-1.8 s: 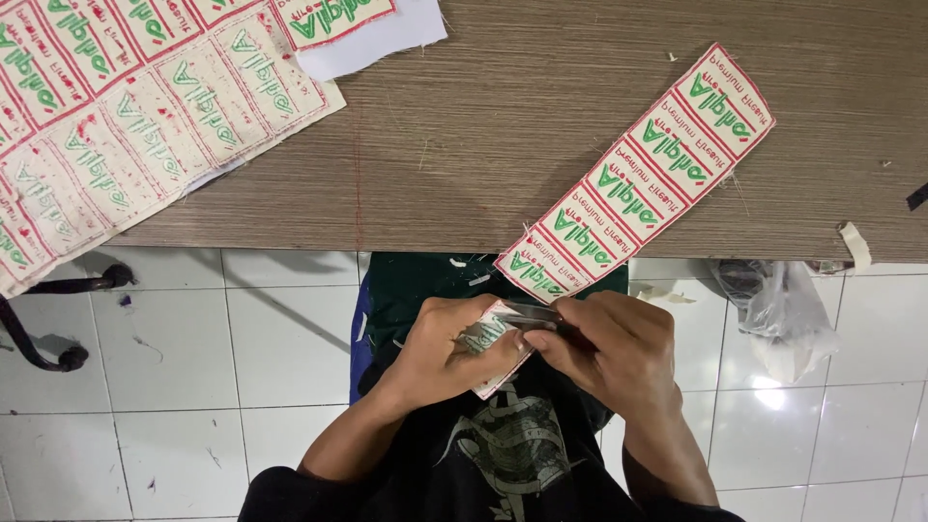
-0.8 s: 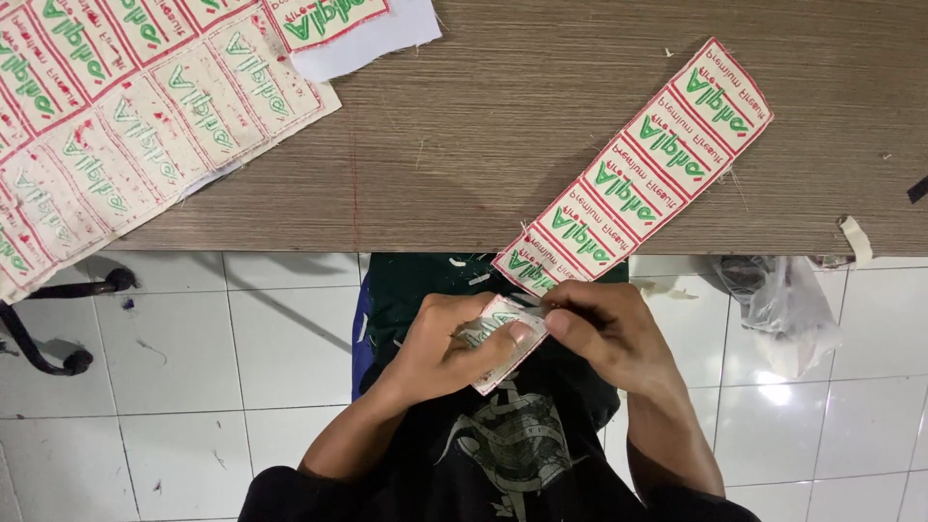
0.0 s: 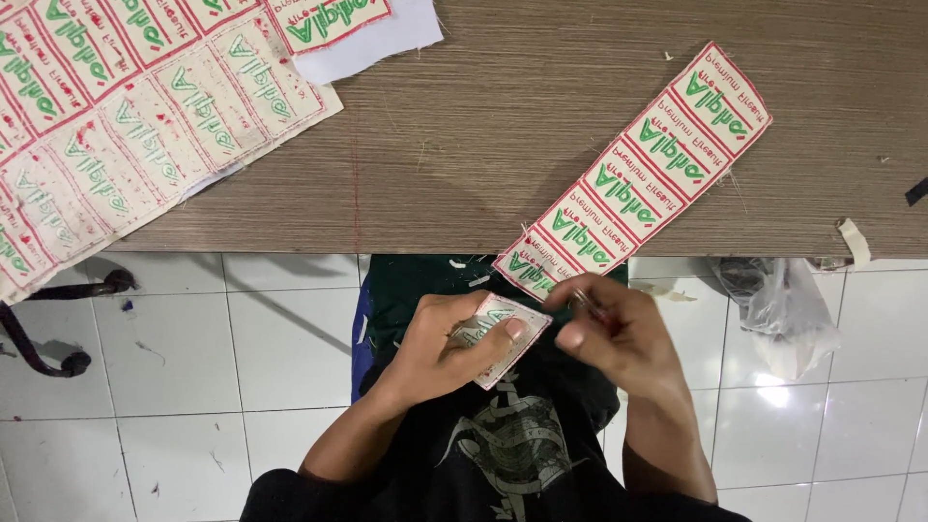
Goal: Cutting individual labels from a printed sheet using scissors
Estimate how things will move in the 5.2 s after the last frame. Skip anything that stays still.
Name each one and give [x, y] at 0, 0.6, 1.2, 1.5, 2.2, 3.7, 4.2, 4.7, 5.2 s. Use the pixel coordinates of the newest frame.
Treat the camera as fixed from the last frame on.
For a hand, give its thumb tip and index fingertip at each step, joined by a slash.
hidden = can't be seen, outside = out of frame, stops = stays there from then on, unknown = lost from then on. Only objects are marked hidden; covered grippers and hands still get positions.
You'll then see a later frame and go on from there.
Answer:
single embroidered Alpha label: [500, 338] [491, 298] [487, 298] [474, 285] [481, 292] [524, 289] [558, 288] [578, 281] [548, 270]
red-handled thread snips: [593, 307] [582, 292] [624, 272] [582, 287] [572, 302] [608, 253] [650, 266] [663, 264] [613, 317]
left hand: [512, 327]/[501, 340] [485, 285]/[469, 267] [514, 312]/[487, 283] [503, 292]/[477, 269] [507, 303]/[478, 282] [525, 322]/[515, 286] [487, 297]/[497, 286] [479, 300]/[537, 328] [525, 295]/[514, 254]
right hand: [560, 332]/[551, 305] [539, 292]/[537, 296] [590, 253]/[570, 267] [584, 276]/[556, 287] [569, 296]/[559, 322] [552, 254]/[558, 247] [604, 258]/[595, 253] [675, 264]/[631, 279] [548, 298]/[586, 317]

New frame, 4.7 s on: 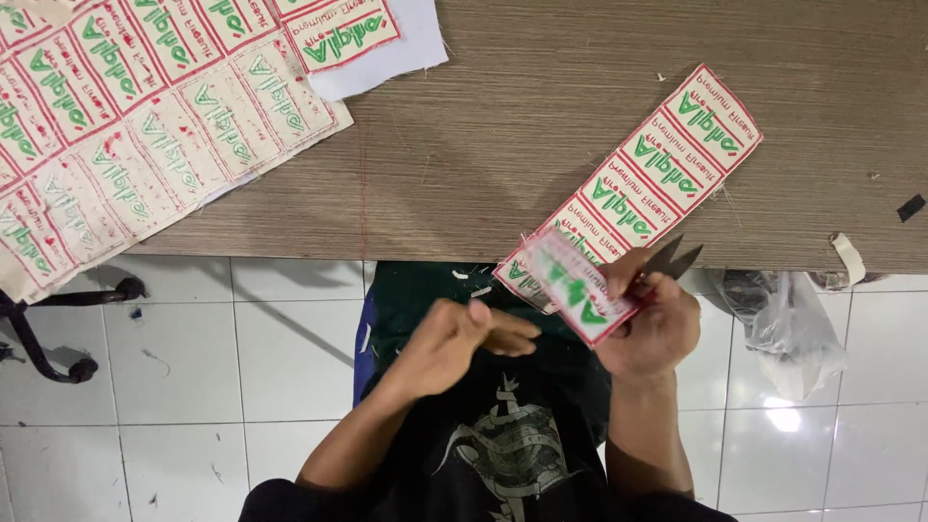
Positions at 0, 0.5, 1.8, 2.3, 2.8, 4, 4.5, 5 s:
single embroidered Alpha label: [577, 287] [548, 274] [517, 321] [500, 313] [502, 324] stops
red-handled thread snips: [658, 271] [610, 321] [617, 289] [578, 291] [578, 305] [596, 296] [584, 307] [585, 311]
left hand: [481, 302]/[537, 333] [525, 298]/[515, 259] [522, 307]/[528, 294] [519, 300]/[517, 298] [524, 310]/[516, 313] [513, 318]/[509, 314] [520, 319]/[514, 318] [525, 317]/[520, 315]
right hand: [670, 270]/[628, 286] [548, 302]/[584, 321] [580, 278]/[561, 280] [602, 280]/[560, 285] [572, 297]/[567, 322] [588, 290]/[586, 323] [574, 299]/[584, 327] [573, 304]/[581, 329]

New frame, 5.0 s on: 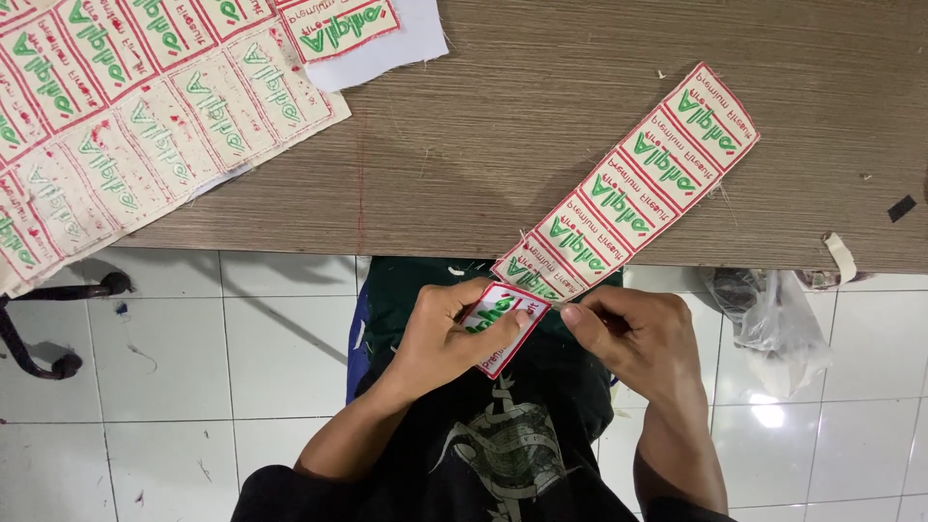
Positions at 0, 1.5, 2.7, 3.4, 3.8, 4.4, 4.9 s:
single embroidered Alpha label: [502, 328] [502, 331] [503, 332] [506, 338] [508, 336] [512, 345] [510, 346]
red-handled thread snips: [583, 310] [573, 309] [572, 311] [572, 312] [580, 308] [566, 310] [553, 316]
left hand: [524, 316]/[519, 314] [525, 324]/[521, 318] [526, 327]/[524, 316] [528, 325]/[529, 314] [528, 321]/[531, 313] [512, 311]/[522, 336] [506, 306]/[499, 349]
right hand: [571, 303]/[579, 328] [554, 301]/[562, 322] [554, 299]/[565, 327] [554, 303]/[559, 331] [557, 292]/[560, 324] [557, 296]/[542, 318] [543, 310]/[537, 328]

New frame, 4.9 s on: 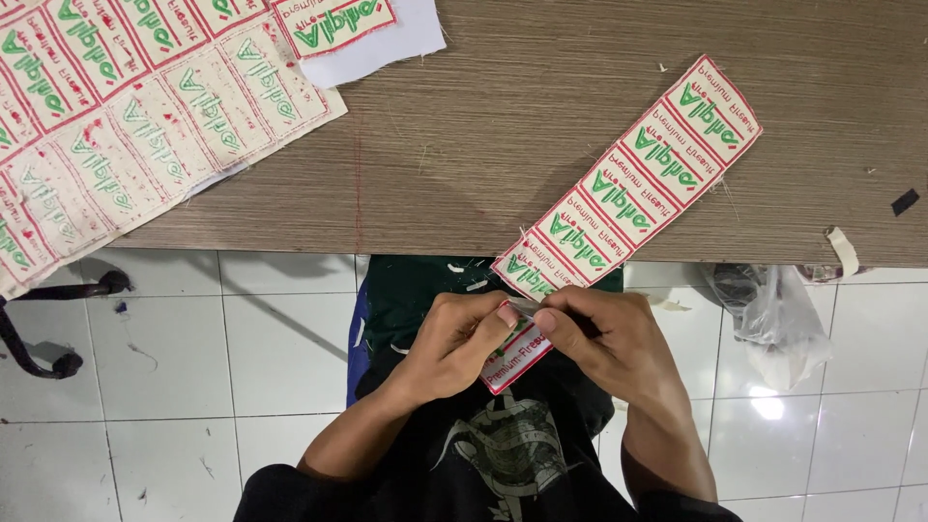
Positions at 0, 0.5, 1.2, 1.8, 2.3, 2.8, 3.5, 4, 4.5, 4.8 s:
single embroidered Alpha label: [510, 345] [512, 346] [523, 315] [539, 273] [500, 285] [506, 299] [513, 304] [519, 313] [516, 317] [520, 344]
red-handled thread snips: [554, 315] [563, 310] [603, 311] [603, 298] [589, 298] [580, 298] [588, 289] [584, 291] [591, 298] [590, 304]
left hand: [506, 305]/[500, 348] [511, 303]/[504, 348] [536, 328]/[533, 314] [406, 244]/[414, 226] [505, 293]/[497, 299] [507, 301]/[501, 321] [512, 306]/[508, 320] [521, 314]/[517, 324] [525, 321]/[513, 336] [532, 340]/[518, 345]
right hand: [544, 308]/[538, 326] [553, 304]/[542, 325] [570, 288]/[565, 294] [570, 298]/[581, 327] [581, 296]/[556, 298] [570, 288]/[557, 312] [586, 278]/[559, 312] [578, 274]/[556, 313] [565, 337]/[555, 281] [538, 317]/[546, 280]

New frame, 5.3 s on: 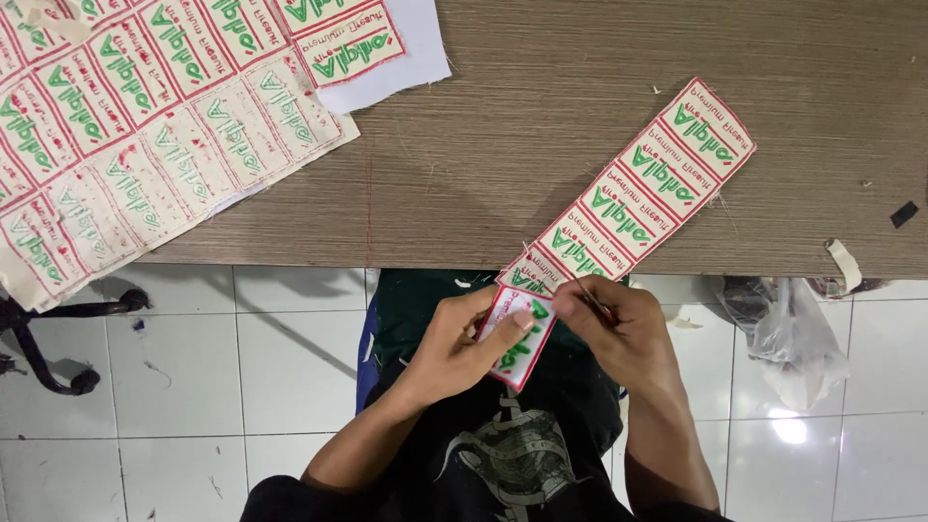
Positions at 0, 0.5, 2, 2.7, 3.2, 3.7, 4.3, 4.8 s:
single embroidered Alpha label: [515, 336] [514, 343] [546, 296] [517, 276] [515, 297] [516, 323] [512, 307] [520, 305]
red-handled thread snips: [599, 307] [583, 309] [641, 280] [584, 305] [564, 311] [553, 307] [565, 303] [561, 311]
left hand: [528, 318]/[525, 338] [535, 324]/[528, 334] [541, 364]/[538, 302] [527, 302]/[525, 294] [501, 296]/[511, 272] [501, 303]/[517, 309] [500, 307]/[505, 287] [507, 306]/[515, 275]
right hand: [559, 295]/[552, 303] [569, 295]/[564, 326] [612, 270]/[600, 285] [557, 294]/[545, 314] [542, 318]/[569, 300] [531, 313]/[554, 296] [543, 303]/[570, 294] [534, 315]/[570, 300]

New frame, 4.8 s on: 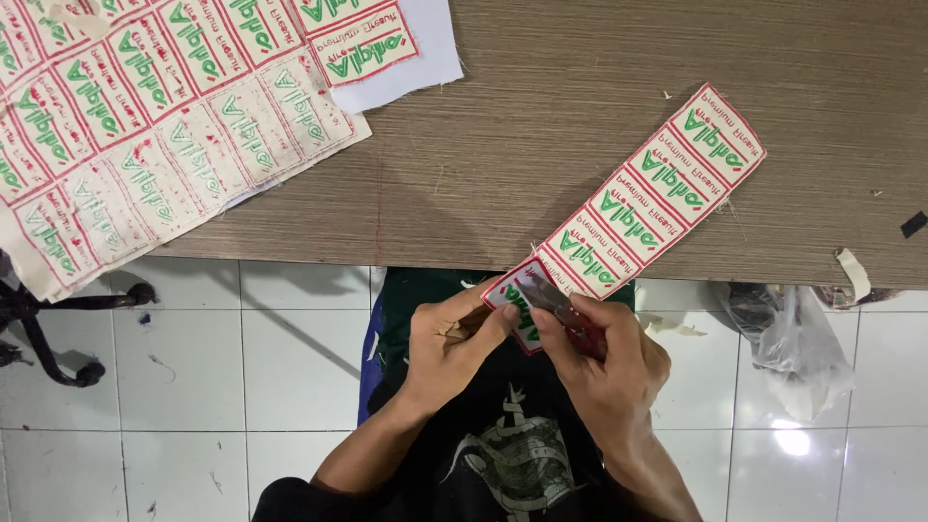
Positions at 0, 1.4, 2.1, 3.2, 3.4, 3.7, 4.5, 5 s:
single embroidered Alpha label: [528, 306] [528, 322] [528, 310] [533, 329] [531, 328] [530, 322] [535, 341] [533, 337]
left hand: [515, 306]/[523, 275] [526, 329]/[529, 288] [517, 316]/[512, 293] [501, 315]/[514, 301] [501, 314]/[513, 299] [499, 308]/[508, 306] [520, 322]/[527, 316] [508, 317]/[521, 308]

